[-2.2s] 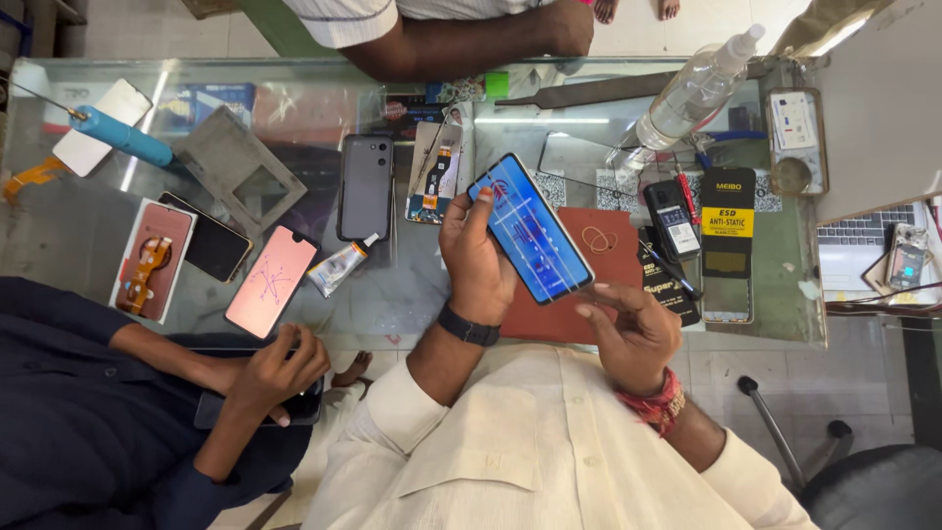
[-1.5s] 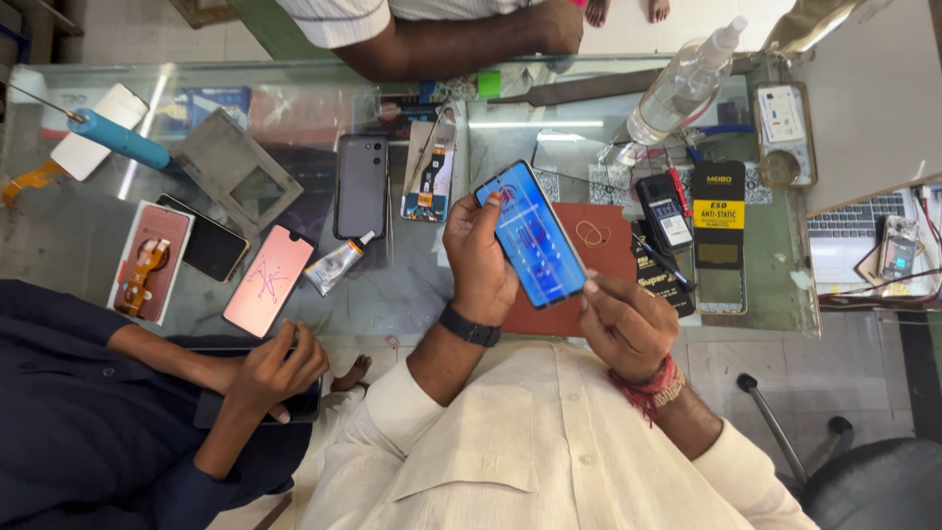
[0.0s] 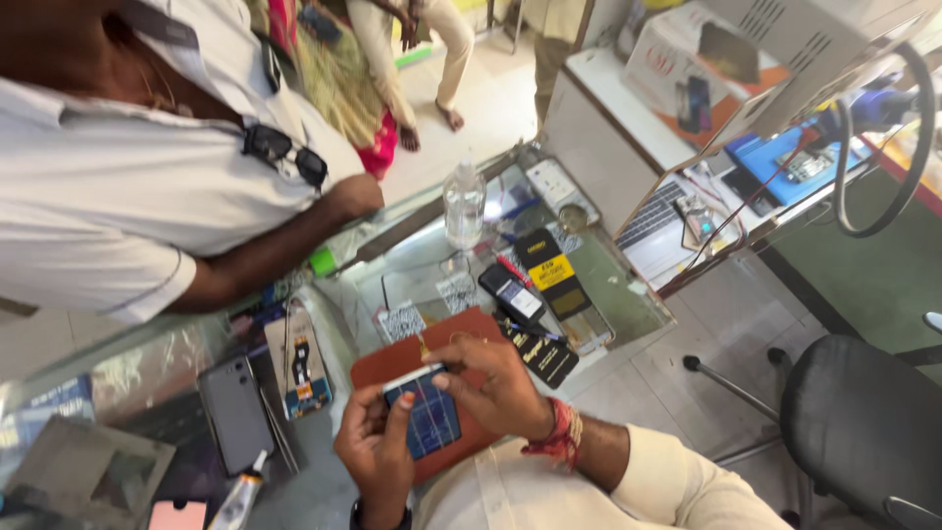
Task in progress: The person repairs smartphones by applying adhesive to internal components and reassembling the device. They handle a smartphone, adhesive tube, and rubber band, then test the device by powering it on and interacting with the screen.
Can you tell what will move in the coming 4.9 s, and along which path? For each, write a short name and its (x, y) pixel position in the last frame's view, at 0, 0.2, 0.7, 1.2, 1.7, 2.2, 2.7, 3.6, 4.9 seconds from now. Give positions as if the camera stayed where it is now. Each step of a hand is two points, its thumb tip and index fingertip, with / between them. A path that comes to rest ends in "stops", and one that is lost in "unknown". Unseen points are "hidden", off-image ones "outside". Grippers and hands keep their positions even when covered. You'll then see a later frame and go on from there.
blue-screen smartphone: (424, 414) (423, 414) (393, 379) (413, 398) (449, 437) (424, 422) (455, 383) (443, 409) (498, 432)
tan rubber band: (462, 341) (462, 341) (462, 341) (462, 341) (462, 341) (470, 342) (470, 356) (504, 361) (456, 393)
left hand: (406, 397)/(395, 391) (406, 396)/(397, 389) (330, 372)/(327, 365) (353, 403)/(341, 397) (453, 459)/(443, 437) (424, 410)/(420, 393) (452, 373)/(455, 349) (450, 404)/(443, 375) (489, 445)/(484, 423)
right hand: (441, 381)/(436, 360) (434, 380)/(430, 364) (456, 417)/(448, 406) (467, 430)/(463, 428) (494, 375)/(488, 364) (486, 327)/(487, 327) (486, 345)/(488, 343) (514, 378)/(495, 348) (495, 394)/(443, 353)

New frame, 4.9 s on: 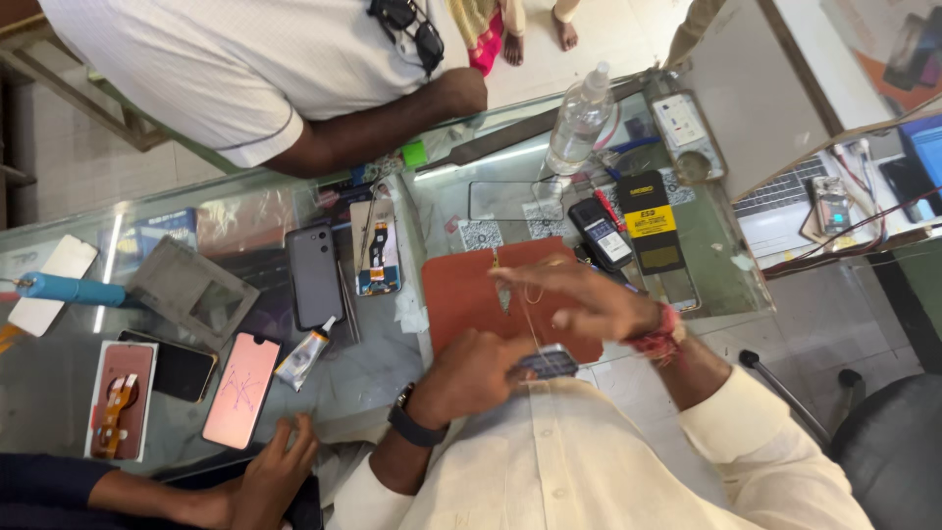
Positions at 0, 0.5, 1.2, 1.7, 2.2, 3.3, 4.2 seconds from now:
blue-screen smartphone: (542, 364) (510, 314) (523, 329) (480, 361) (472, 336) (500, 341) (500, 339)
tan rubber band: (525, 314) (578, 275) hidden hidden hidden hidden hidden
tan rubber band: (531, 291) (531, 291) (531, 291) (531, 291) (539, 288) (525, 328) (559, 315)
left hand: (531, 373)/(530, 352) (508, 303)/(506, 277) (512, 343)/(501, 331) (479, 384)/(468, 338) (466, 337)/(469, 323) (485, 343)/(501, 318) (500, 326)/(501, 293)
right hand: (554, 327)/(513, 274) (672, 253)/(674, 235) (534, 348)/(528, 308) (538, 356)/(532, 345) (548, 295)/(542, 294) (553, 336)/(540, 324) (590, 322)/(601, 337)

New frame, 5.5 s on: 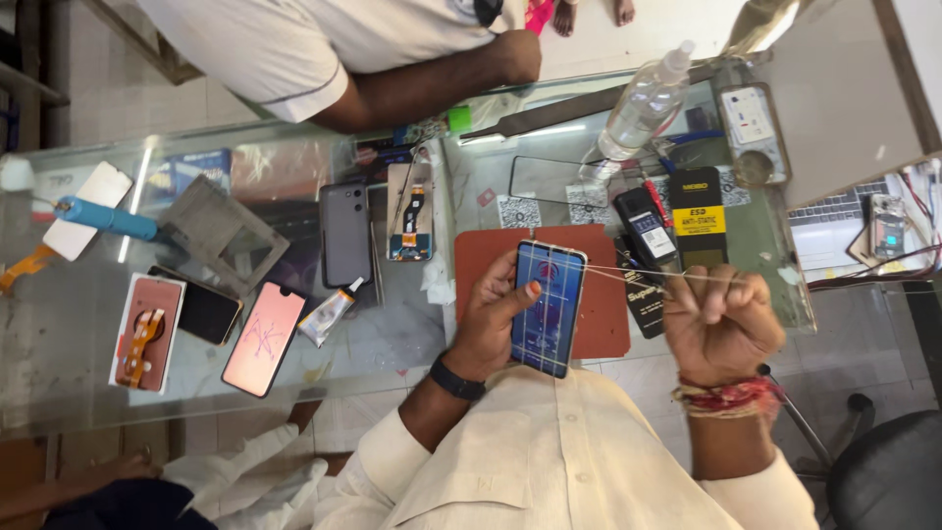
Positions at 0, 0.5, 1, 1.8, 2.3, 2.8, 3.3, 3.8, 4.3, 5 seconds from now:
blue-screen smartphone: (546, 308) (559, 323) (530, 327) (482, 327) (478, 334) (487, 328) (471, 312) (484, 318) (539, 300) (531, 303)
tan rubber band: hidden hidden hidden hidden hidden hidden hidden (577, 272) (573, 291) (579, 302)
left hand: (536, 286)/(543, 255) (536, 327)/(555, 298) (505, 343)/(494, 330) (467, 338)/(471, 336) (463, 346)/(466, 340) (468, 341)/(473, 335) (463, 331)/(464, 310) (472, 319)/(481, 302) (523, 299)/(535, 288) (513, 305)/(527, 290)
right hand: (740, 297)/(739, 302) (580, 342)/(564, 284) (575, 322)/(573, 307) outside outside outside (869, 129)/(859, 115) (584, 268)/(586, 262) (567, 297)/(566, 300) (594, 300)/(590, 277)

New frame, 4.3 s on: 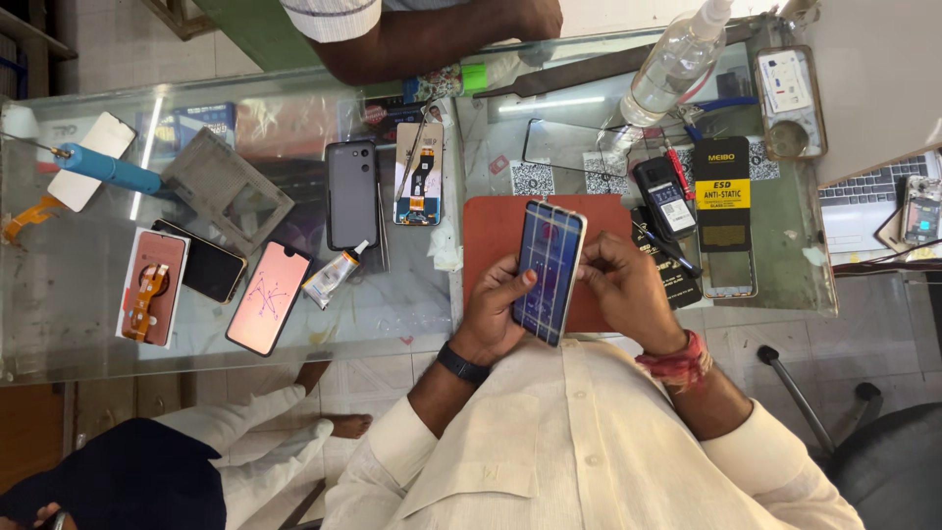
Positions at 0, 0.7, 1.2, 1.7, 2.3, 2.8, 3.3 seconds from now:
blue-screen smartphone: (548, 272) (539, 275) (570, 313) (490, 246) (563, 301) (517, 244) (562, 270)
tan rubber band: (583, 265) (589, 276) (560, 297) (619, 246) (550, 277) (598, 238) hidden
left hand: (531, 271)/(544, 260) (521, 276)/(536, 262) (549, 328)/(558, 309) (481, 244)/(490, 221) (538, 312)/(538, 295) (503, 239)/(515, 219) (536, 285)/(536, 264)
right hand: (576, 271)/(576, 273) (605, 275)/(601, 251) (561, 352)/(543, 268) (794, 276)/(776, 289) (566, 331)/(538, 239) (727, 271)/(701, 279) (574, 298)/(561, 213)

